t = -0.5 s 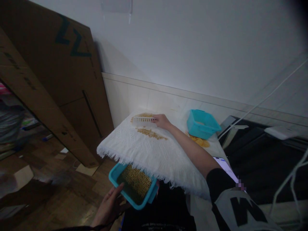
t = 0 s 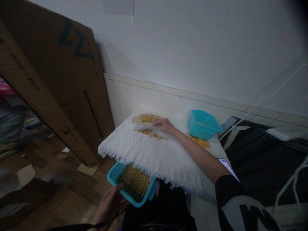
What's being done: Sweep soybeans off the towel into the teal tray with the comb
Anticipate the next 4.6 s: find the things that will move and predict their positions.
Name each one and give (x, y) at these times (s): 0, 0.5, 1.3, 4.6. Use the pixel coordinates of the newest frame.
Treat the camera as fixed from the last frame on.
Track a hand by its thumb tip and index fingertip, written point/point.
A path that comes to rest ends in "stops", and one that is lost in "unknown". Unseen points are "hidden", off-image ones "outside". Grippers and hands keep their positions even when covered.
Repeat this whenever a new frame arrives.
white slotted plastic comb: (147, 126) (146, 129) (160, 124) (168, 170)
right hand: (155, 126)/(151, 126) (156, 127)/(153, 128) (168, 127)/(164, 124) (180, 173)/(175, 174)

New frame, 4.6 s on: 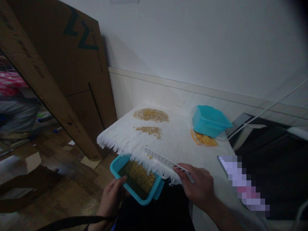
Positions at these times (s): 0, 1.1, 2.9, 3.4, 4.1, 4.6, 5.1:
white slotted plastic comb: (166, 163) (176, 139) (172, 136) (169, 138) (170, 142) (160, 163) (173, 131)
right hand: (179, 167)/(173, 168) (186, 142)/(184, 144) (180, 138)/(179, 140) (178, 140)/(177, 141) (179, 145)/(178, 146) (170, 162)/(168, 164) (179, 134)/(179, 136)

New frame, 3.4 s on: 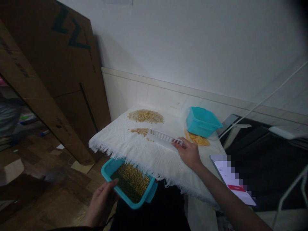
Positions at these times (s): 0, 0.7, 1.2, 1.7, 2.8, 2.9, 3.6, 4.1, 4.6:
white slotted plastic comb: (165, 139) (165, 144) (156, 165) (168, 133) (167, 138) (166, 138) (168, 140) stops
right hand: (173, 142)/(172, 143) (174, 146)/(173, 147) (165, 164)/(163, 166) (174, 135)/(174, 137) (174, 142)/(174, 143) (175, 142)/(174, 144) (176, 144)/(175, 145) (176, 142)/(175, 144) (175, 145)/(174, 147)

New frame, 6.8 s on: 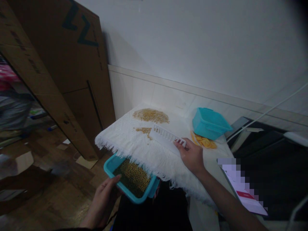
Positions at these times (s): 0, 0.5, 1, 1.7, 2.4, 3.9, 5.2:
white slotted plastic comb: (167, 137) (169, 139) (167, 141) (166, 137) (160, 138) (168, 134) (160, 140)
left hand: (122, 173)/(123, 174) (121, 173)/(122, 181) unknown
right hand: (175, 142)/(175, 144) (177, 144)/(177, 146) (176, 146)/(176, 149) (174, 142)/(174, 144) (168, 142)/(168, 145) (175, 136)/(176, 139) (168, 144)/(168, 147)

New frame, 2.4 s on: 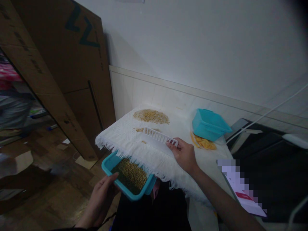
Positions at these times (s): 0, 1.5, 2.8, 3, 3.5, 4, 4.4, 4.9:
white slotted plastic comb: (160, 139) (168, 135) (160, 140) (156, 149) (162, 136) (157, 136) (151, 147) (172, 129)
small batch of soybeans: (141, 130) (145, 131) (143, 131) (143, 131) (142, 131) (138, 131) (147, 131) (147, 131)
right hand: (168, 143)/(168, 146) (175, 137)/(175, 140) (168, 145)/(168, 148) (166, 152)/(166, 154) (170, 139)/(170, 142) (163, 139)/(165, 143) (159, 148)/(162, 151) (178, 129)/(180, 132)

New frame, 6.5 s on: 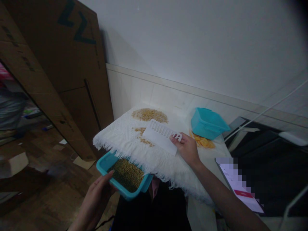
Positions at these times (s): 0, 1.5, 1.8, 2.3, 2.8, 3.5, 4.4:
white slotted plastic comb: (162, 135) (165, 149) (167, 144) (168, 143) (168, 148) (166, 144) (160, 145)
right hand: (168, 136)/(171, 140) (172, 153)/(175, 157) (174, 149)/(175, 152) (175, 147)/(176, 152) (176, 152)/(177, 157) (174, 149)/(173, 153) (170, 151)/(169, 154)

